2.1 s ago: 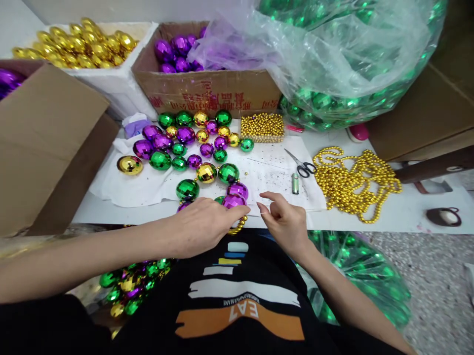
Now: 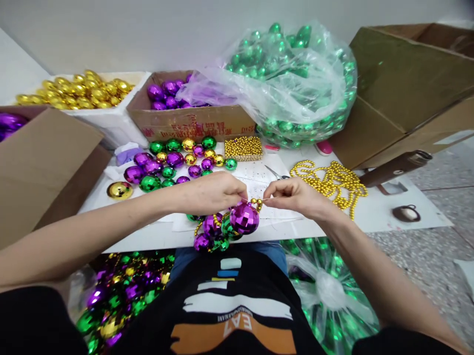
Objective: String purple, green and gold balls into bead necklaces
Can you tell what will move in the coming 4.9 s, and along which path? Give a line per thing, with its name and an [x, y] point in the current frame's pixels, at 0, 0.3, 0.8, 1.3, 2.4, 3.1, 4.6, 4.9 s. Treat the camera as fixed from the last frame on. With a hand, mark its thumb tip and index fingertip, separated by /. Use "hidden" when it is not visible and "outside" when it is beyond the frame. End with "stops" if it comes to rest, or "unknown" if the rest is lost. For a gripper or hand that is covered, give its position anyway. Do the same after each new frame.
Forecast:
purple, green and gold ball necklace: [224, 224] [226, 225] [221, 230] [221, 227] [216, 220] [212, 221] [200, 206] [192, 208]
left hand: [240, 198]/[242, 209] [238, 203]/[243, 212] [239, 217]/[248, 225] [240, 219]/[242, 220] [228, 245]/[220, 245] [225, 253]/[212, 247] [179, 194]/[182, 198] [184, 191]/[185, 195]
right hand: [261, 202]/[265, 205] [251, 202]/[265, 211] [251, 208]/[259, 217] [249, 234]/[241, 227] [229, 241]/[224, 242] [228, 240]/[230, 253] [238, 181]/[234, 179] [193, 184]/[194, 184]

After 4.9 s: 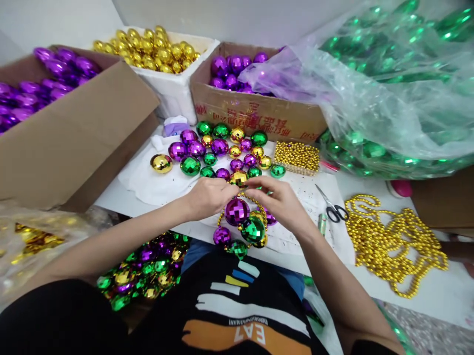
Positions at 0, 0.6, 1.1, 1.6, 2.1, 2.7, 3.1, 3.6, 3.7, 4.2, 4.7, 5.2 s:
purple, green and gold ball necklace: [239, 215] [235, 221] [234, 219] [233, 221] [243, 209] [251, 205] [256, 203] [249, 209] stops
left hand: [234, 192]/[232, 196] [228, 211]/[227, 214] [210, 238]/[201, 247] [209, 219]/[206, 232] unknown
right hand: [250, 189]/[248, 189] [238, 208]/[242, 217] [235, 229]/[238, 235] [242, 228]/[241, 233] [293, 176]/[275, 174] [273, 190]/[273, 195] [288, 172]/[285, 173] [260, 190]/[262, 188] [259, 190]/[262, 186] [261, 187]/[257, 190] [258, 191]/[253, 193] [268, 191]/[267, 195]

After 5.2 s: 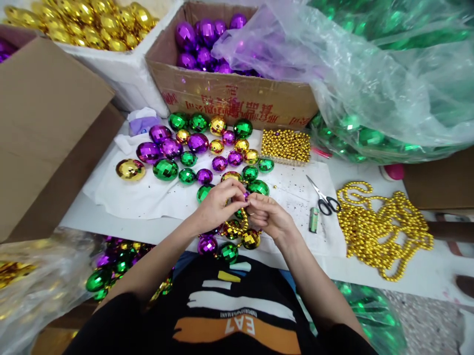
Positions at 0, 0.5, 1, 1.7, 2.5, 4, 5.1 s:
left hand: [247, 202]/[241, 204] [244, 186]/[239, 192] [244, 190]/[240, 193] [242, 183]/[241, 193] [249, 197]/[243, 203] [246, 188]/[241, 190] [236, 200]/[234, 204]
right hand: [249, 201]/[250, 203] [248, 204]/[243, 205] [244, 210]/[245, 213] [250, 203]/[251, 206] [249, 200]/[252, 203] [245, 192]/[245, 192] [274, 210]/[269, 210]

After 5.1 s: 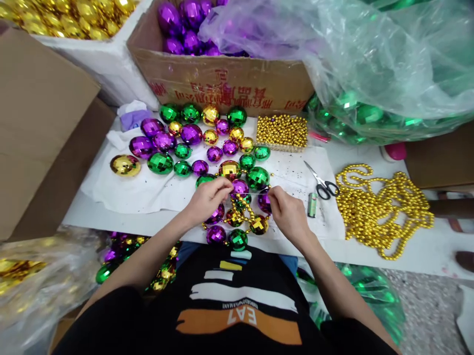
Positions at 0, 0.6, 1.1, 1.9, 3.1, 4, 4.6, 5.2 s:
left hand: [231, 188]/[230, 192] [219, 194]/[219, 206] [219, 190]/[213, 203] [234, 192]/[228, 206] [243, 197]/[240, 199] [255, 187]/[251, 188] [249, 187]/[253, 187] [248, 185]/[251, 187]
right hand: [271, 196]/[266, 197] [275, 191]/[275, 195] [261, 197]/[263, 207] [266, 204]/[268, 209] [262, 196]/[260, 201] [258, 188]/[258, 192] [254, 188]/[253, 192] [253, 183]/[250, 186]

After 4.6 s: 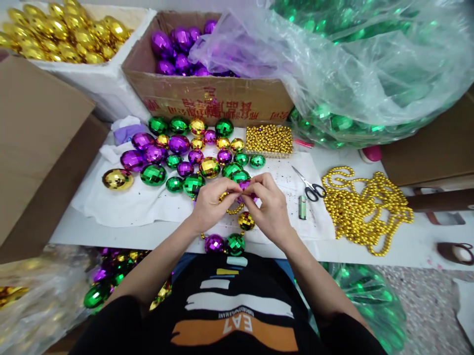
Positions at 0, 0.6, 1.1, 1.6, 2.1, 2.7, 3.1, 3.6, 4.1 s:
purple, green and gold ball necklace: [228, 205] [229, 206] [231, 204] [230, 205] [229, 205] [240, 209] [234, 207] [240, 205] [235, 213]
left hand: [240, 193]/[243, 193] [239, 191]/[242, 193] [225, 192]/[221, 201] [226, 190]/[220, 200] [242, 200]/[237, 207] [258, 198]/[265, 192] [260, 202]/[264, 203] [226, 170]/[229, 171] [267, 196]/[260, 200]
right hand: [244, 194]/[244, 197] [243, 189]/[241, 192] [279, 199]/[277, 201] [265, 199]/[268, 204] [263, 203]/[264, 207] [257, 197]/[254, 204] [270, 200]/[262, 203] [314, 188]/[311, 182] [317, 194]/[313, 188]

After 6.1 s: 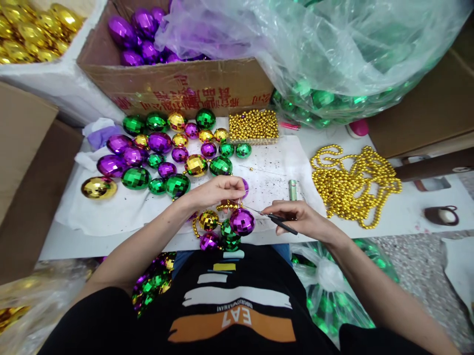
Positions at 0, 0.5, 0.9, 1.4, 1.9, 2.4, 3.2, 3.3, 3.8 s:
black-handled scissors: [271, 217] [271, 221] [297, 182] [290, 164] stops
green lighter: [293, 190] [293, 190] [293, 190] [293, 190] [292, 188] [292, 187] [262, 204] [261, 205] [271, 208]
left hand: [248, 194]/[240, 197] [250, 194]/[244, 197] [247, 189]/[240, 192] [249, 189]/[241, 193] [247, 190]/[243, 195] [245, 215]/[240, 190] [245, 219]/[232, 206] [247, 225]/[235, 210] [250, 232]/[242, 205]
right hand: [271, 229]/[260, 214] [268, 232]/[257, 216] [293, 190]/[289, 181] [301, 171]/[295, 163] [269, 198]/[269, 204] [291, 189]/[293, 180] [254, 207]/[251, 199] [253, 209]/[249, 201] [276, 210]/[281, 207]

